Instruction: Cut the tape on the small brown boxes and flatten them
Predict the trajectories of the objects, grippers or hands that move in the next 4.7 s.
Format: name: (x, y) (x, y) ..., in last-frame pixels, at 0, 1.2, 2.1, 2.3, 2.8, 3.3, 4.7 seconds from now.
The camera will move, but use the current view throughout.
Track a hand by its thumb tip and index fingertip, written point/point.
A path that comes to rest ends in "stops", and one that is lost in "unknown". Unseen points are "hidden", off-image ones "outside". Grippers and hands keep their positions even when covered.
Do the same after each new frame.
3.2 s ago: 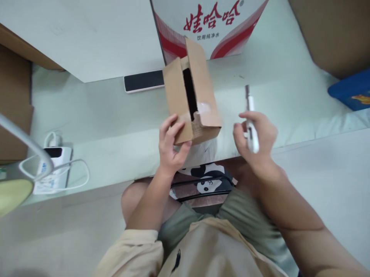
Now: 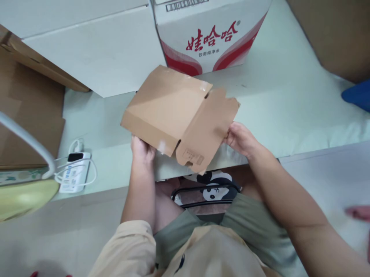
small brown cardboard box: (180, 117) (295, 101) hidden hidden hidden hidden hidden
small brown cardboard box: (46, 65) (46, 65) (46, 65) (46, 65) (74, 81) (113, 99) (186, 128)
right hand: (228, 121)/(221, 127) (287, 147)/(310, 143) (202, 97)/(200, 94) (149, 109)/(147, 106) (18, 106)/(22, 107) (74, 105)/(73, 113) (231, 126)/(220, 114)

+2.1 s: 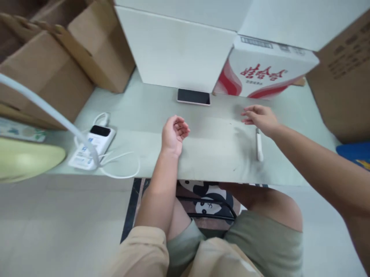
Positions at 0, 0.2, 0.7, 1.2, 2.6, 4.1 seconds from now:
small brown cardboard box: (101, 46) (101, 46) (109, 55) (144, 86) (209, 135) (223, 122)
left hand: (175, 113)/(179, 121) (159, 116)/(164, 121) (142, 113)/(145, 119) (111, 127)/(104, 126) (213, 135)/(217, 125) (249, 161)/(257, 142)
right hand: (243, 113)/(244, 110) (197, 107)/(196, 104) (80, 58)/(79, 60) (165, 81)/(160, 87) (282, 143)/(268, 131) (281, 147)/(266, 140)

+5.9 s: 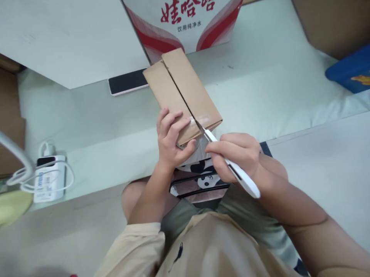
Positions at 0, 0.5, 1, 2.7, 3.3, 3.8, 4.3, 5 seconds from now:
white utility knife: (228, 162) (224, 105) (219, 98) stops
small brown cardboard box: (182, 96) (163, 87) (172, 90) (160, 111) (167, 113) (349, 39) hidden hidden
left hand: (196, 144)/(190, 121) (156, 136)/(137, 117) unknown
right hand: (215, 152)/(207, 158) (211, 118)/(221, 94) (204, 122)/(199, 103) (223, 101)/(220, 114) (226, 114)/(228, 125) outside (253, 43)/(248, 51) (18, 133)/(11, 128)

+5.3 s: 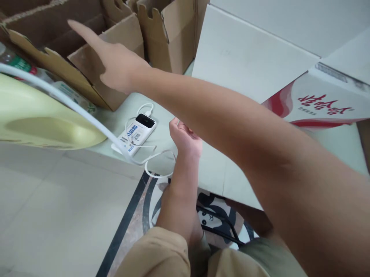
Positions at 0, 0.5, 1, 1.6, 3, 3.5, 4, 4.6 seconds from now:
small brown cardboard box: (78, 54) (84, 41) (302, 111) (208, 148) (195, 119) (234, 129) (228, 132) (224, 125)
right hand: (118, 76)/(68, 27) (110, 54)/(134, 37) outside/(354, 161) (309, 176)/(306, 161) (311, 195)/(309, 168) (334, 203)/(338, 175) (327, 192)/(321, 174) (327, 195)/(315, 174)

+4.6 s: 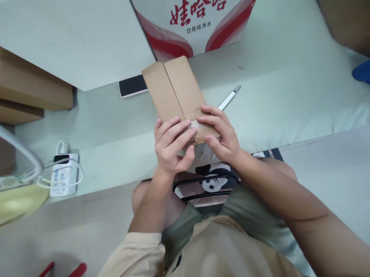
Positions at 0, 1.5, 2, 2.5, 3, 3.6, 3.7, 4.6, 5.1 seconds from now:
white utility knife: (228, 99) (226, 101) (283, 90) (260, 121) (231, 163) (221, 166) (219, 166) (206, 168) (206, 164)
small brown cardboard box: (176, 99) (182, 104) (178, 101) stops
left hand: (191, 147)/(198, 130) (189, 139)/(193, 127) (190, 143)/(192, 131) (192, 142)/(193, 135) stops
right hand: (205, 139)/(196, 120) (214, 115)/(215, 110) (272, 100)/(260, 85) unknown

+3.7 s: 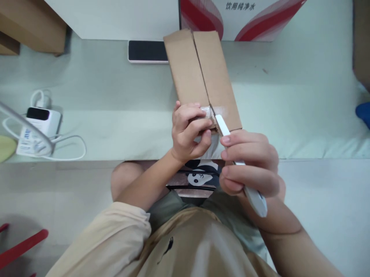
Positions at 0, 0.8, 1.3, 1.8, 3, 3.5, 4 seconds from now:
white utility knife: (238, 162) (225, 163) (228, 158) (240, 153) hidden (257, 115) (287, 106)
small brown cardboard box: (202, 82) (203, 82) (204, 82) (205, 81) (207, 80) (196, 68) (200, 76)
left hand: (207, 132)/(211, 126) (206, 130)/(210, 126) (208, 130)/(210, 125) (208, 128)/(210, 124) (205, 130)/(206, 122) (168, 107)/(154, 91) (158, 95)/(155, 89)
right hand: (224, 172)/(217, 172) (209, 180)/(204, 176) (216, 175)/(207, 172) (218, 166)/(208, 167) unknown

